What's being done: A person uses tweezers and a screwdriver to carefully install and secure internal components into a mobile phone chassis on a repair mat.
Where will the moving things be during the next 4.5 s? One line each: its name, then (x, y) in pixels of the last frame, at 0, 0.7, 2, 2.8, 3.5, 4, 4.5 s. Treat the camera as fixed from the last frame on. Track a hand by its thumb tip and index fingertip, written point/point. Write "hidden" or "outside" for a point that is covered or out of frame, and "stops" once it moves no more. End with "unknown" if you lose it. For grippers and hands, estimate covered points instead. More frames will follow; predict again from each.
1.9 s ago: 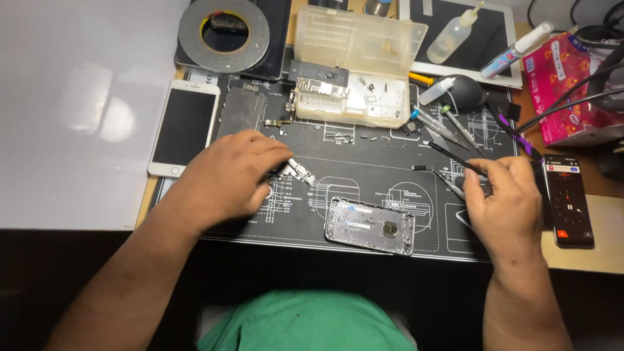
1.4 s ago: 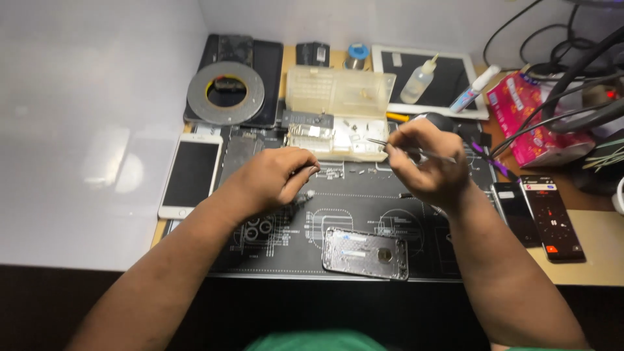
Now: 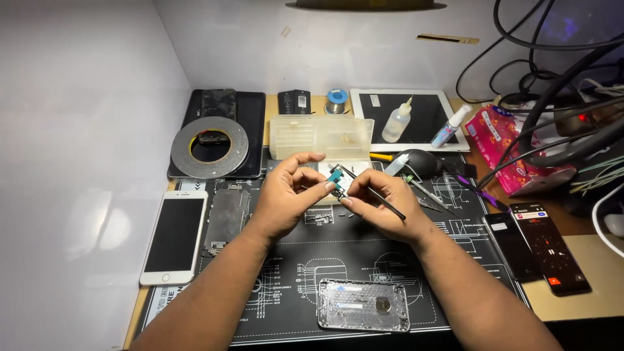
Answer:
black tweezers: (373, 193) (398, 178) (382, 179) (379, 182) (377, 186) (366, 203) (401, 190)
left hand: (331, 187)/(324, 158) (328, 176)/(327, 170) (324, 171)/(318, 172) (327, 171)/(320, 170) (327, 171)/(320, 172) (328, 174)/(318, 175) (327, 177)/(319, 172)
right hand: (346, 200)/(348, 194) (384, 181)/(381, 173) (367, 178)/(367, 168) (362, 180)/(364, 172) (357, 184)/(359, 179) (347, 198)/(343, 195) (382, 178)/(381, 187)

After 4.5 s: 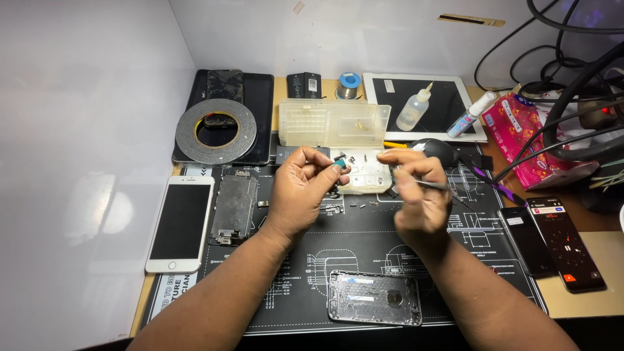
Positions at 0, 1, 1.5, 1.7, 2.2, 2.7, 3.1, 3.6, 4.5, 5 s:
black tweezers: (421, 182) (360, 218) (357, 219) (357, 219) (355, 220) (354, 218) (353, 218) (383, 199) (436, 155) (390, 203)
charging port flex cable: (339, 167) (330, 173) (334, 169) (335, 168) (335, 169) (335, 169) (336, 171) (334, 170) (329, 163) (344, 181)
teal adhesive backing film: (340, 164) (340, 177) (342, 176) (343, 175) (344, 177) (344, 176) (347, 179) (371, 160) hidden hidden
left hand: (340, 166)/(331, 161) (337, 187)/(334, 158) (337, 182)/(341, 162) (339, 186)/(342, 161) (337, 186)/(340, 162) (338, 187)/(341, 161) (339, 188)/(342, 163) (335, 187)/(336, 158) (328, 177)/(333, 153) (342, 194)/(352, 181)
right hand: (401, 169)/(398, 179) (357, 186)/(350, 184) (353, 189)/(349, 187) (354, 189)/(350, 187) (354, 189)/(350, 189) (352, 191)/(353, 190) (353, 188)/(354, 188) (383, 167)/(382, 166) (436, 164)/(440, 162) (369, 185)/(363, 173)

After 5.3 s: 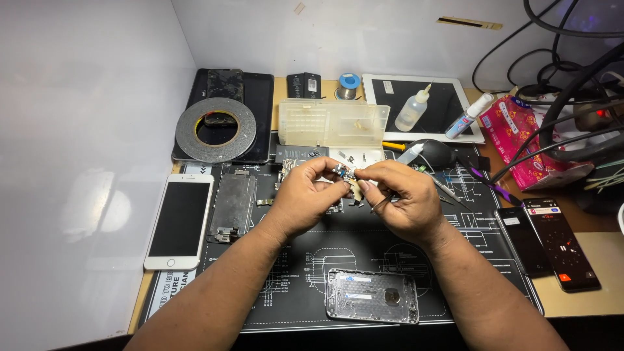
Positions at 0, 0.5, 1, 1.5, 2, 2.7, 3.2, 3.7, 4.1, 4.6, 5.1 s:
black tweezers: (381, 203) (395, 198) (396, 186) (389, 207) (387, 207) (384, 206) (382, 204) (385, 197) (427, 205) (455, 171) (473, 165)
charging port flex cable: (348, 178) (353, 177) (346, 179) (350, 178) (349, 178) (349, 176) (347, 171) (343, 171) (334, 166) stops
left hand: (346, 187)/(350, 173) (352, 184)/(353, 170) (341, 176)/(348, 169) (345, 179)/(347, 172) (346, 178)/(346, 172) (345, 180)/(345, 172) (343, 178)/(343, 173) (337, 175)/(340, 171) (331, 162)/(330, 159) stops
right hand: (363, 180)/(354, 175) (369, 177)/(358, 175) (374, 187)/(370, 175) (365, 196)/(367, 189) (364, 194)/(364, 191) (361, 195)/(362, 190) (362, 191)/(361, 191) (371, 185)/(369, 186) (398, 186)/(389, 191) (459, 134)/(429, 143) (450, 134)/(440, 118)

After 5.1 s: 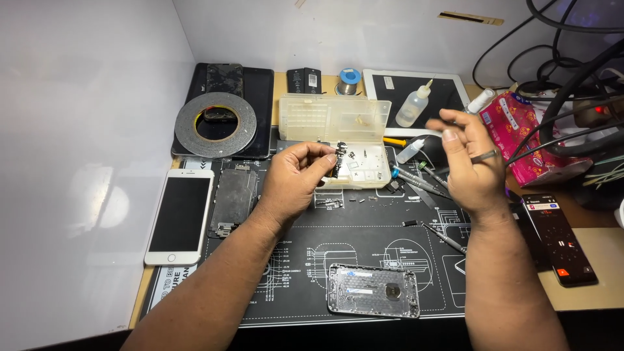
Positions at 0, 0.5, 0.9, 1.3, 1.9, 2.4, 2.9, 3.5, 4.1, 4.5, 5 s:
black tweezers: (474, 160) (411, 176) (417, 166) (422, 164) (410, 169) (406, 176) (417, 214) (394, 263) (372, 313) (368, 324) (356, 315)
charging port flex cable: (337, 159) (361, 183) (369, 201) (365, 179) (360, 190) (366, 186) (363, 225) (346, 278) (341, 283) (338, 290) (332, 290)
left hand: (335, 156)/(333, 152) (369, 196)/(377, 191) (355, 191)/(374, 181) (345, 179)/(348, 158) (330, 158)/(329, 161) (319, 300)/(311, 295) (329, 302)/(318, 249) (339, 290)/(333, 269) (332, 290)/(329, 273) (309, 287)/(307, 277) (320, 298)/(321, 286)
right hand: (451, 128)/(441, 113) (371, 176)/(355, 184) (373, 189)/(364, 168) (375, 176)/(376, 155) (367, 187)/(360, 169) (371, 189)/(375, 179) (377, 237)/(378, 226) (359, 313)/(356, 299) (367, 310)/(357, 292) (361, 323)/(352, 303) (354, 314)/(339, 300)

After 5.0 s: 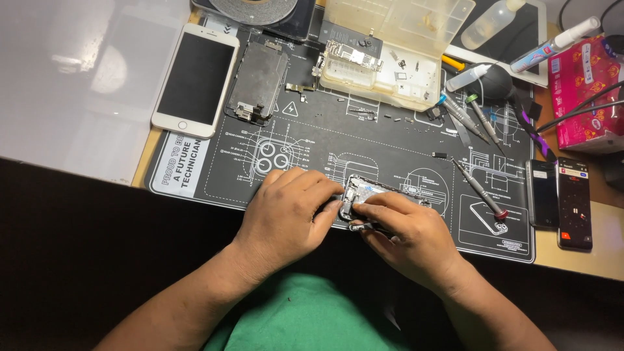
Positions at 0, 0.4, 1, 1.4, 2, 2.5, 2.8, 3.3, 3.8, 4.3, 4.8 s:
silver phone chassis: (384, 203) (382, 203) (380, 202) (380, 201) (380, 202) (362, 228) (348, 212) stops
black tweezers: (367, 226) (365, 231) (358, 227) (357, 226) (354, 224) (402, 213) (390, 208) (371, 193) (366, 191) stops
charging port flex cable: (350, 198) (348, 200) (347, 192) (348, 190) (347, 190) (367, 184) (366, 170) (358, 170) stops
left hand: (339, 201)/(341, 191) (339, 203)/(340, 189) (337, 208)/(345, 179) (337, 205)/(342, 176) (340, 212)/(344, 176) (349, 179)/(366, 166) (355, 167)/(350, 164) (349, 178)/(345, 173) (353, 170)/(348, 167) (348, 184)/(348, 166) (349, 184)/(347, 173)
right hand: (364, 226)/(354, 210) (365, 230)/(354, 213) (363, 228)/(348, 202) (362, 229)/(348, 202) (362, 228)/(345, 200) (399, 207)/(391, 185) (387, 203)/(377, 181) (377, 185)/(365, 169) (375, 189)/(366, 171) stops

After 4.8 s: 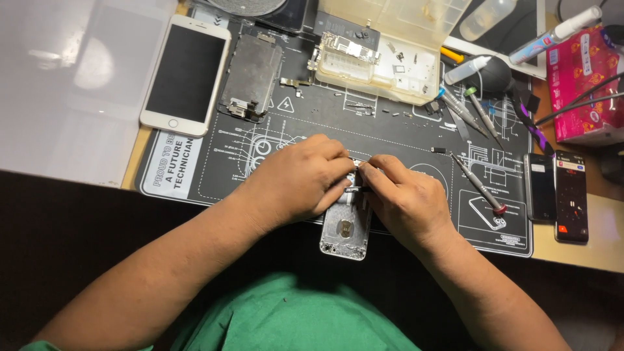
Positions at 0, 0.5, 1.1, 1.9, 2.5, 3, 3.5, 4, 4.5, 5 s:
black tweezers: (361, 189) (361, 187) (386, 197) (372, 184) (468, 183) (436, 183) (419, 184) stops
left hand: (348, 183)/(346, 172) (340, 167)/(339, 174) (340, 170)/(347, 169) (347, 177)/(351, 163) (346, 175)/(349, 163) (347, 177)/(351, 163) stops
right hand: (373, 191)/(365, 172) (375, 185)/(366, 171) (385, 191)/(380, 172) (378, 184)/(376, 168) (463, 171)/(427, 164) (399, 168)/(405, 165) (389, 170)/(389, 169) stops

